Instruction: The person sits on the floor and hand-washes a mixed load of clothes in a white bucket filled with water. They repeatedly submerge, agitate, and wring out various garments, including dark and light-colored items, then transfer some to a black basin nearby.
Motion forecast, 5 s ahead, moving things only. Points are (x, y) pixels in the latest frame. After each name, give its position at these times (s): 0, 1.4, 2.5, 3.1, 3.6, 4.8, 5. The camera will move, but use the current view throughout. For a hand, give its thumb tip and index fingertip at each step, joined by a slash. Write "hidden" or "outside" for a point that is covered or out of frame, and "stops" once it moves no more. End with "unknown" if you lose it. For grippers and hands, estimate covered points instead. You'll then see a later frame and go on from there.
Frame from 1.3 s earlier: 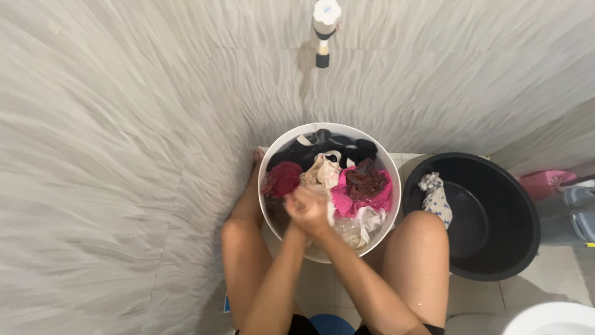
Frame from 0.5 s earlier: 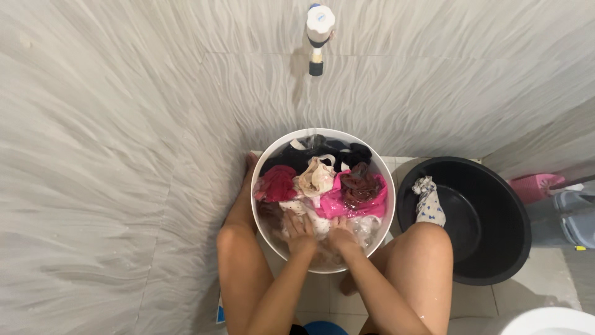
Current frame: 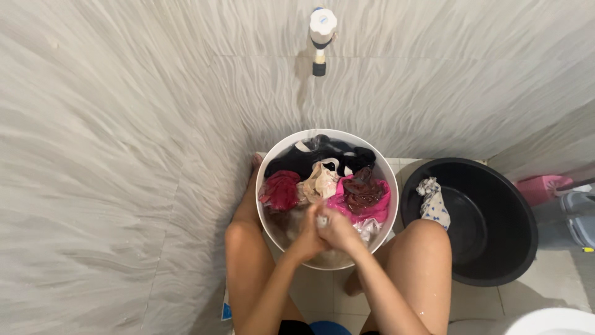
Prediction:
white dotted garment: (322, 221) (332, 216) (430, 210) stops
small cream garment: hidden hidden (332, 255) (336, 220) (305, 219) (324, 225) (340, 212)
left hand: (332, 249)/(320, 205) (340, 213)/(348, 213) (360, 238)/(352, 233) (340, 199)/(338, 198) (306, 203)/(315, 206) (330, 251)/(326, 222) (325, 226)/(321, 205)
right hand: (320, 228)/(318, 217) (308, 247)/(310, 244) (447, 199)/(460, 193) (341, 220)/(333, 207) (298, 213)/(302, 213) (323, 224)/(325, 221) (357, 195)/(350, 192)

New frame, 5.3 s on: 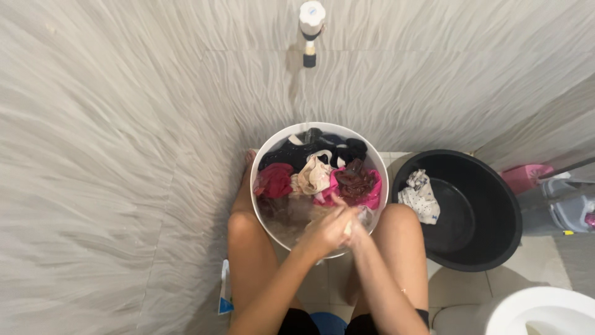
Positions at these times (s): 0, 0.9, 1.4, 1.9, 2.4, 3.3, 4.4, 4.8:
small cream garment: (347, 228) (385, 190) (404, 170) (417, 189) stops
large white garment: (354, 230) (354, 230) (354, 230) (354, 230) (341, 222) (347, 165) (334, 216) (325, 201)
bright pink garment: (351, 197) (351, 197) (351, 197) (351, 197) (317, 177) (265, 167) stops
brown garment: (355, 181) (355, 181) (355, 181) (355, 181) (306, 160) (293, 162) stops
left hand: (345, 230)/(352, 208) (341, 204)/(348, 206) (366, 163)/(359, 153) (319, 182)/(320, 176) (305, 196)/(304, 187) (335, 206)/(324, 183) (310, 238)/(305, 219) (282, 203)/(292, 188)
right hand: (339, 197)/(328, 203) (298, 234)/(304, 234) (367, 177)/(370, 177) (379, 168)/(382, 174) (337, 236)/(349, 223) (355, 130)/(349, 127) (328, 243)/(329, 222) (381, 169)/(383, 169)

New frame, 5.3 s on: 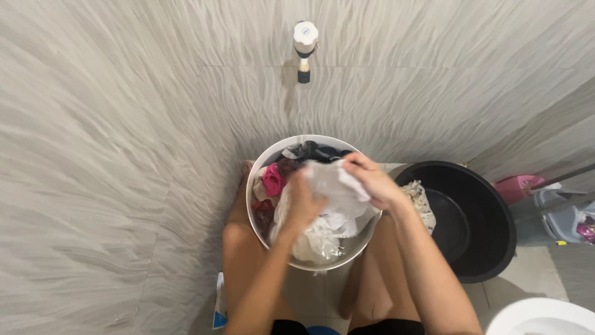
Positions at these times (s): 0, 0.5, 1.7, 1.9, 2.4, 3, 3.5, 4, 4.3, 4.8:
large white garment: (327, 209) (346, 210) (317, 199) (322, 197) (319, 206) (313, 208) (314, 213) (343, 187) (317, 185) (335, 206)
left hand: (321, 193)/(303, 166) (295, 214)/(295, 208) (283, 183)/(281, 174) (284, 190)/(289, 170) (279, 180)/(293, 184) (309, 247)/(293, 202) (320, 258)/(300, 209) (310, 200)/(305, 185) (318, 193)/(299, 172) (318, 188)/(327, 181)
right hand: (348, 162)/(344, 162) (409, 152)/(406, 153) (319, 210)/(324, 193) (306, 216)/(306, 207) (351, 157)/(363, 171) (308, 257)/(341, 219) (322, 223)/(332, 213) (375, 178)/(392, 171) (366, 192)/(372, 189) (344, 205)/(333, 199)

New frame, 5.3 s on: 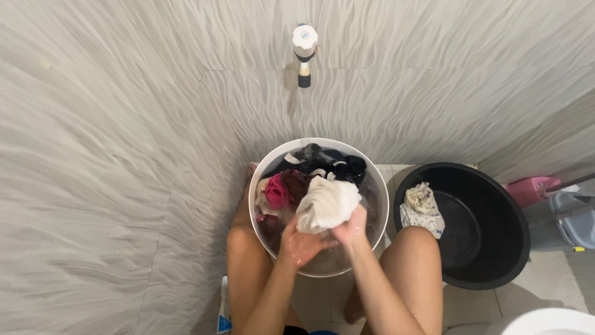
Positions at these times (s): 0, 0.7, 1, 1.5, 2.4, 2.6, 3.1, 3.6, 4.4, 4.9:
large white garment: (327, 205) (321, 204) (319, 201) (342, 214) (425, 200) (420, 203) stops
white garment with dark green trim: hidden hidden hidden hidden (292, 233) (301, 227) (309, 234) (327, 226) (324, 219) (322, 255)
left hand: (293, 212)/(321, 204) (306, 186)/(304, 185) (312, 183)/(323, 185) (350, 186)/(355, 196) (331, 262)/(328, 255) (330, 250)/(328, 250) (316, 194)/(300, 205) (329, 238)/(320, 200) (316, 213)/(328, 213) (328, 266)/(311, 230)
right hand: (346, 195)/(334, 186) (340, 186)/(327, 185) (324, 191)/(326, 189) (344, 206)/(343, 202) (402, 191)/(408, 181) (378, 199)/(374, 191) (324, 258)/(329, 217) (333, 203)/(327, 198) (317, 204)/(319, 208) (340, 253)/(336, 245)

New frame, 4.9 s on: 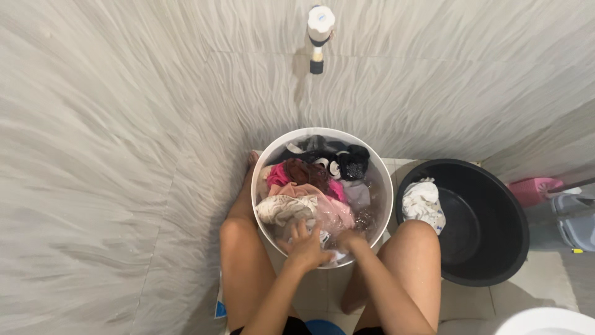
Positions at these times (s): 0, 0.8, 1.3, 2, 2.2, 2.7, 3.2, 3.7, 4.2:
white garment with dark green trim: (325, 247) (345, 187) (349, 209) (340, 201) (362, 203) (458, 216) (437, 228) stops
off-white lace garment: (284, 210) (284, 210) (284, 210) (284, 210) (284, 210) (284, 210) (301, 211) (304, 228) (323, 215)
left hand: (332, 258)/(316, 221) (318, 202)/(308, 172) (344, 223)/(354, 200) (339, 186)/(349, 191) (356, 185)/(365, 190) (405, 196)/(399, 187) (288, 220)/(287, 205) (311, 218)/(311, 216) (302, 243)/(294, 223)
right hand: (343, 246)/(338, 237) (374, 160)/(369, 158) (349, 189)/(335, 187) (348, 195)/(344, 195) (374, 197)/(370, 196) (475, 222)/(473, 219) (419, 197)/(417, 190) (308, 227)/(304, 211) (338, 194)/(323, 195)

